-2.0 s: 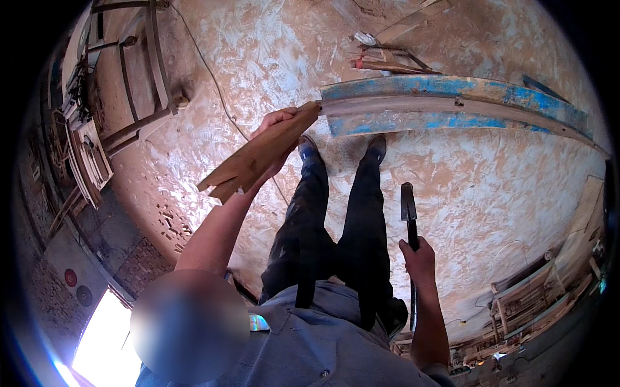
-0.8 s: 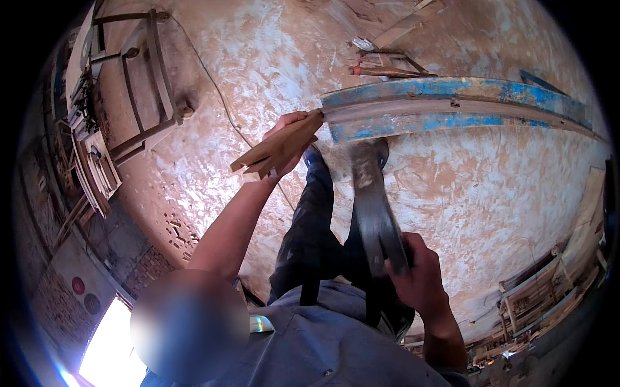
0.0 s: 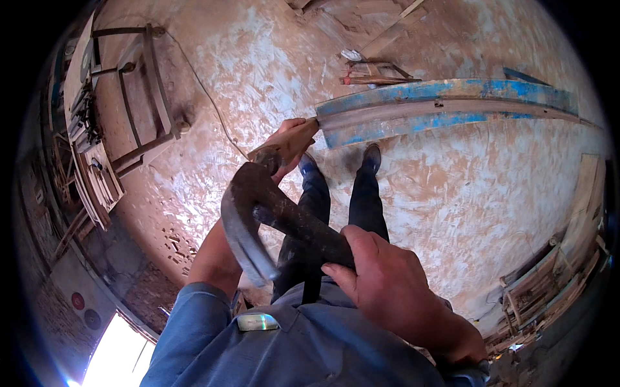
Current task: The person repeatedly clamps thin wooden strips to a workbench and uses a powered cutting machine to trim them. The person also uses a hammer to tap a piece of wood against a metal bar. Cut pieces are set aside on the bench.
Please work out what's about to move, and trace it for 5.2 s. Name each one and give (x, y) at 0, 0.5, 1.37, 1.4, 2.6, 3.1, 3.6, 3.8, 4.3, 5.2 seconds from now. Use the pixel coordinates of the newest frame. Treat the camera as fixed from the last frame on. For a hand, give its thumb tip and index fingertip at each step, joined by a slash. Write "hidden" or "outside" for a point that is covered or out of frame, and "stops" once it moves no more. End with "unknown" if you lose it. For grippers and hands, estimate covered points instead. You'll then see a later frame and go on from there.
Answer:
claw hammer with black handle: (295, 224) (286, 240) (302, 234) (300, 231) (399, 111) (399, 114) (399, 114) (399, 114) (399, 114) (386, 104)
short wooden piece with notched ends: (289, 143) (287, 148) (293, 148) (293, 148) (329, 192) (329, 193) (322, 196) (322, 193) (319, 193) (287, 160)
long curved wooden rail with mortises: (448, 106) (448, 106) (448, 106) (448, 106) (425, 112) (425, 112) (427, 106) (428, 108) (429, 109) (433, 106)
left hand: (309, 142)/(300, 122) (308, 143)/(300, 125) (311, 143)/(305, 123) (310, 143)/(305, 123) (328, 188)/(332, 174) (324, 186)/(317, 167) (316, 169)/(329, 176) (320, 171)/(329, 175) (315, 167)/(329, 173) (307, 172)/(309, 136)
right hand: (323, 278)/(348, 254) (318, 282)/(347, 260) (328, 275)/(357, 257) (328, 276)/(358, 258) (398, 126)/(403, 108) (401, 126)/(405, 111) (398, 125)/(403, 108) (398, 126)/(403, 109) (397, 126)/(402, 108) (386, 125)/(397, 112)

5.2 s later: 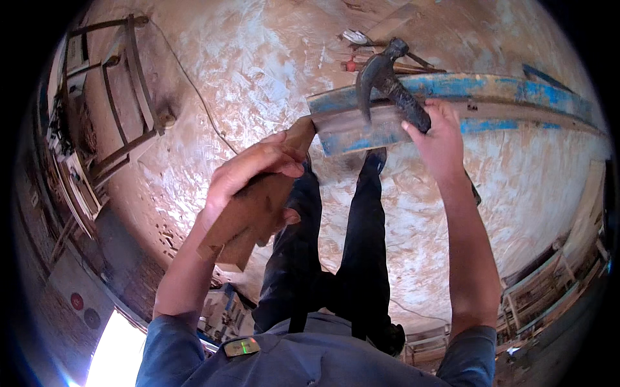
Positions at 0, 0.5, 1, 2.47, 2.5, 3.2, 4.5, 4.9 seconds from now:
claw hammer with black handle: (407, 102) (293, 192) (287, 183) (290, 307) (288, 302) (358, 271) (371, 293) (373, 300)
short wooden piece with notched ends: (266, 189) (255, 184) (260, 181) (291, 152) (290, 152) (247, 107) (268, 80) (262, 23)
long curved wooden rail with mortises: (465, 110) (464, 105) (464, 105) (464, 105) (464, 105) (452, 98) (517, 164) (547, 174)
left hand: (297, 201)/(299, 157) (295, 192)/(281, 171) (295, 189)/(282, 169) (317, 174)/(312, 153) (317, 174)/(311, 152) (316, 132)/(317, 116) (333, 199)/(343, 188) (364, 240)/(368, 222)
right hand: (405, 128)/(420, 113) (289, 211)/(307, 206) (277, 196)/(292, 192) (282, 341)/(314, 325) (283, 339)/(316, 324) (346, 272)/(350, 273) (365, 288)/(362, 294) (366, 293)/(366, 301)

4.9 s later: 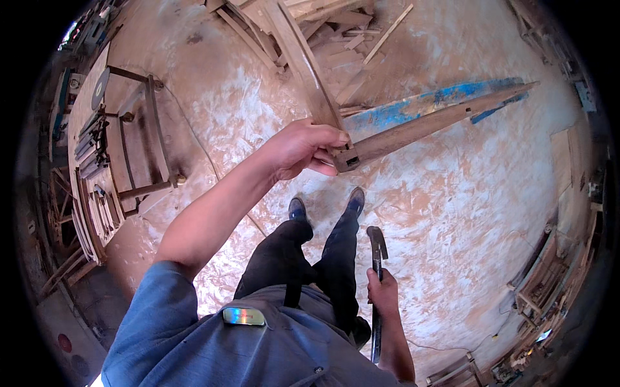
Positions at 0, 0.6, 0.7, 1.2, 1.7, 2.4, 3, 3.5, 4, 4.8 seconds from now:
claw hammer with black handle: (377, 276) (381, 272) (382, 271) (380, 271) (383, 272) (399, 262) (366, 198) (349, 192) (344, 194) (343, 194)
short wooden piece with notched ends: (308, 73) (321, 35) (319, 32) (320, 50) (294, 73) (284, 86) (300, 175) (311, 176) (307, 175) (301, 175)
long curved wooden rail with mortises: (446, 117) (467, 106) (466, 105) (449, 110) (424, 109) (414, 116) (414, 133) (418, 134) (410, 133) (410, 133)
left hand: (343, 135)/(345, 141) (370, 97)/(376, 106) (370, 97)/(374, 106) (349, 125)/(347, 122) (317, 120)/(322, 126) (307, 133)/(308, 131) (317, 172)/(313, 155) (321, 187)/(314, 158) (316, 186)/(310, 160) (312, 184)/(303, 163)
right hand: (369, 270)/(372, 281) (372, 268)/(376, 280) (373, 267)/(376, 279) (370, 267)/(375, 279) (375, 269)/(377, 281) (390, 262)/(394, 271) (363, 204)/(367, 205) (345, 197)/(352, 201) (342, 201)/(350, 203) (339, 198)/(348, 201)

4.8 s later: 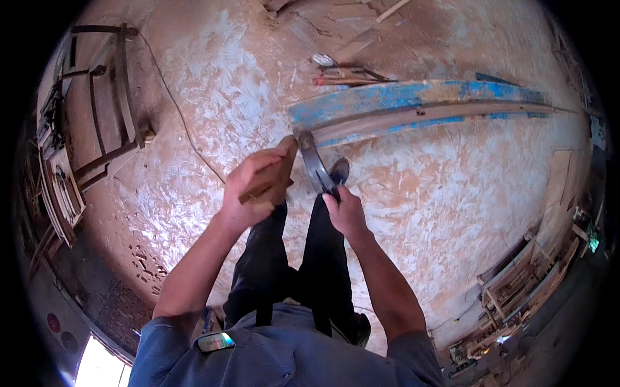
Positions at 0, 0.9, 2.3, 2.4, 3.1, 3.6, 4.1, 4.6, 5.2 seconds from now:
claw hammer with black handle: (327, 184) (324, 167) (357, 195) (326, 187) (71, 247) (64, 199) (71, 169) (63, 215) hidden
short wooden piece with notched ends: (274, 174) (262, 168) (213, 208) (189, 230) (246, 311) (189, 338) (156, 334) (170, 350) (180, 374)
left hand: (288, 185)/(278, 160) (274, 176)/(268, 151) (226, 196)/(223, 186) (197, 237)/(190, 234) (236, 307)/(246, 305) (181, 332)/(186, 332) (153, 334)/(157, 332) (167, 352)/(172, 348) (180, 372)/(182, 377)
right hand: (322, 190)/(332, 192) (321, 174)/(329, 183) (367, 206)/(375, 206) (346, 194)/(362, 188) (96, 218)/(96, 207) (81, 176)/(83, 168) (80, 147)/(78, 135) (95, 229)/(95, 222) (130, 276)/(130, 270)

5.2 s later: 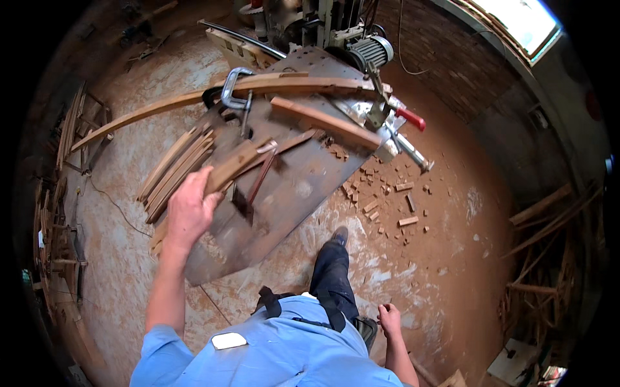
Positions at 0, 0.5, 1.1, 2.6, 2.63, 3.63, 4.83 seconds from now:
short wooden piece with notched ends: (218, 176) (284, 71) (345, 85) (340, 85) (340, 85) (340, 83) (336, 83)
sliding metal machine table with jig and clamps: (276, 169) (276, 169) (276, 169) (294, 163) (293, 163) (281, 152) (283, 144)
left hand: (215, 195)/(208, 169) (292, 78)/(294, 63) (356, 88)/(360, 78) (342, 100)/(347, 81) (341, 100)/(347, 81) (337, 99)/(344, 81) (335, 98)/(340, 81)
right hand: (380, 305)/(382, 305) (409, 253)/(408, 257) (412, 250)/(410, 255) (347, 176)/(349, 178) (346, 173)/(347, 175) (334, 175)/(335, 170) (333, 168)/(335, 164)

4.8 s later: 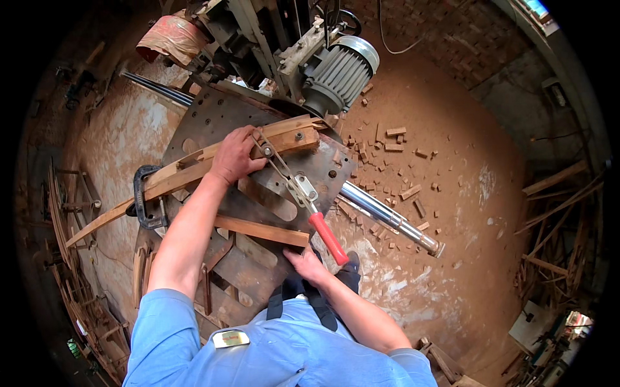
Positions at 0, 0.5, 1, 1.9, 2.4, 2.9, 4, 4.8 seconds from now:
short wooden piece with notched ends: (254, 137) (252, 138) (255, 140) (169, 148) (156, 306) (190, 336) (173, 337) (173, 337)
sliding metal machine table with jig and clamps: (244, 195) (247, 200) (256, 211) (256, 212) (253, 227) stops
second short wooden piece with notched ends: (174, 333) (174, 333) (174, 333) (174, 333) (174, 333) (174, 333) (167, 305) (255, 134)
left hand: (261, 159)/(259, 133) (265, 156)/(264, 129) (267, 144)/(260, 129) (178, 160)/(168, 141) (161, 301)/(151, 295) (205, 335)/(187, 330) (165, 332)/(152, 324) (260, 141)/(256, 121)
right hand: (284, 249)/(290, 234) (288, 248)/(297, 240) (292, 262)/(294, 251) (293, 257)/(295, 246) (304, 246)/(304, 254) (322, 232)/(322, 233) (313, 242)/(315, 247) (300, 255)/(303, 250)

